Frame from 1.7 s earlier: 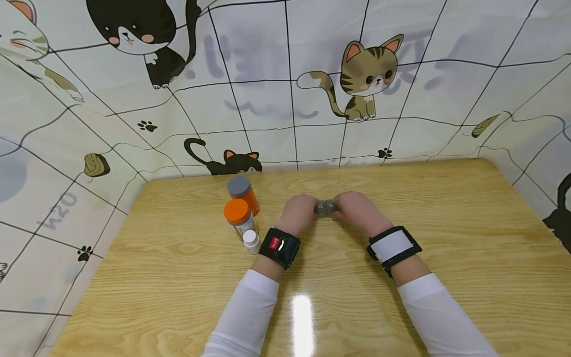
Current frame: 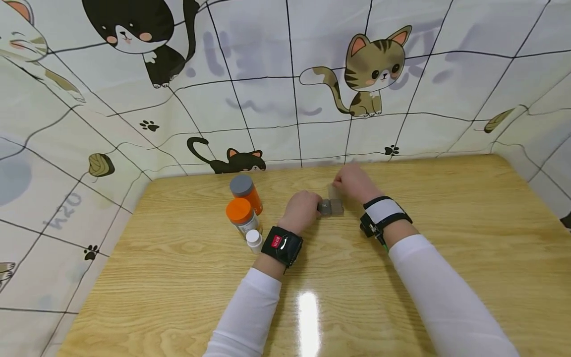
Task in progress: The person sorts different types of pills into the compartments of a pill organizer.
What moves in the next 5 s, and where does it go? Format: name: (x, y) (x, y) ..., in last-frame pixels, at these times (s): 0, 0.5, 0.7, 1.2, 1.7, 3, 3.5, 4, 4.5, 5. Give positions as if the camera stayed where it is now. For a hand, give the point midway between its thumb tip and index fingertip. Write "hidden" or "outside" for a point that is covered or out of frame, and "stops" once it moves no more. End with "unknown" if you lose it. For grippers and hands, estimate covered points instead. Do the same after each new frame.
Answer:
small white pill bottle: (255, 244) (255, 244) (255, 244) (255, 244) (255, 244) (258, 244) (328, 210) (334, 216) (334, 218) (331, 230)
white bottle cap: (253, 236) (253, 236) (253, 236) (253, 236) (253, 236) (256, 237) (328, 203) (334, 209) (336, 210) (332, 223)
left hand: (324, 211) (324, 211) (324, 211) (324, 212) (317, 206) (266, 246) (331, 218) (338, 222) (345, 218) (337, 230)
right hand: (340, 187) (344, 186) (346, 189) (351, 193) (350, 197) (352, 201) (341, 205) (335, 213) (336, 212) (332, 226)

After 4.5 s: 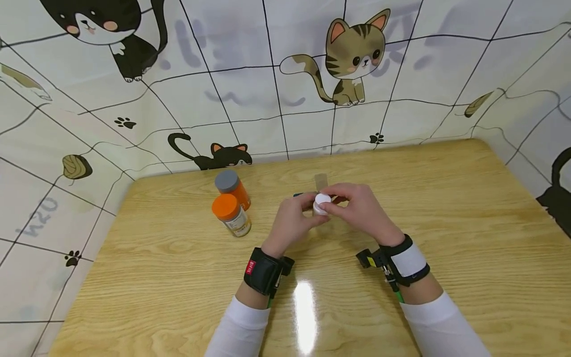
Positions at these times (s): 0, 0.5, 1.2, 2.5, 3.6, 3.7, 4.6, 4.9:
small white pill bottle: (320, 209) (319, 222) stops
white bottle cap: (323, 201) (319, 215) stops
left hand: (331, 209) (325, 221) (326, 226) stops
right hand: (322, 204) (319, 218) stops

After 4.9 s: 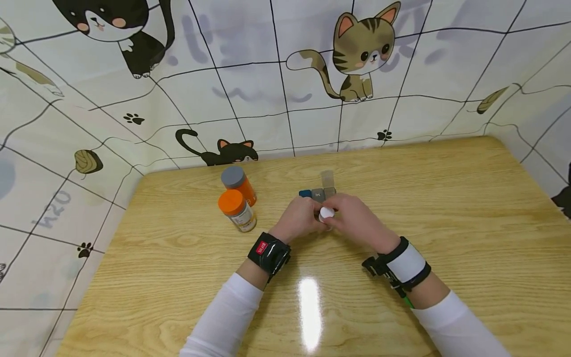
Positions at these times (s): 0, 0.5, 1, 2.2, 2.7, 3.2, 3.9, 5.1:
small white pill bottle: (325, 219) (326, 218) (327, 217) (328, 218) (328, 218) (327, 218) (330, 207) (363, 184)
white bottle cap: (327, 212) (328, 211) (331, 206) (380, 215) (362, 217) stops
left hand: (331, 224) (332, 224) (332, 224) (334, 224) (334, 223) (333, 223) (339, 215) (314, 199)
right hand: (327, 217) (328, 218) (334, 209) (383, 217) (389, 220) (376, 216) (330, 213) (367, 188)

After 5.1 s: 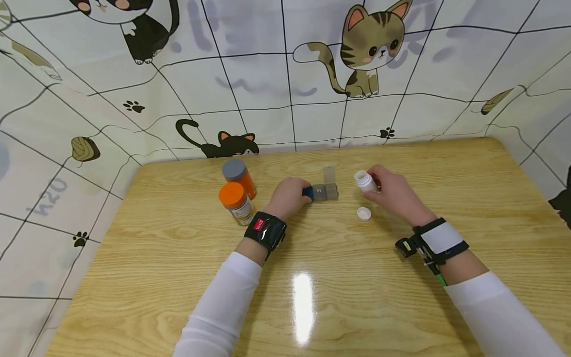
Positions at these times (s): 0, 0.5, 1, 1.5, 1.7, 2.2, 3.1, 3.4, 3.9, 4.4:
small white pill bottle: (366, 181) (355, 181) (342, 185) (337, 186) (335, 187) (332, 190) (330, 190) (331, 189) (333, 186) (342, 179)
right hand: (370, 185) (361, 185) (350, 184) (345, 182) (343, 183) (337, 183) (336, 185) (335, 185) (342, 180) (348, 181)

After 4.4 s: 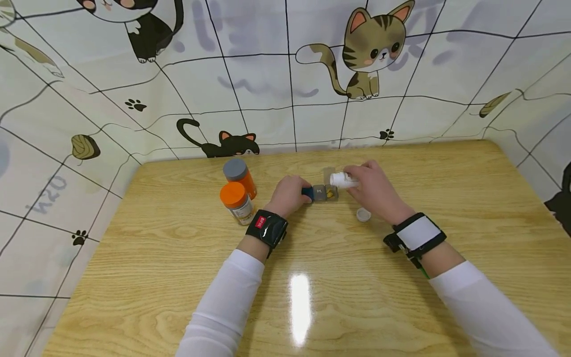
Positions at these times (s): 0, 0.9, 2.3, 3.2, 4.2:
small white pill bottle: (343, 179) (336, 228) (326, 232) (325, 231) (328, 228)
white bottle cap: (363, 214) (363, 214) (363, 214) (364, 213) (342, 218)
left hand: (315, 194) (315, 193) (336, 237) (333, 233) (336, 232)
right hand: (349, 182) (339, 231) (328, 237) (373, 218) (346, 223)

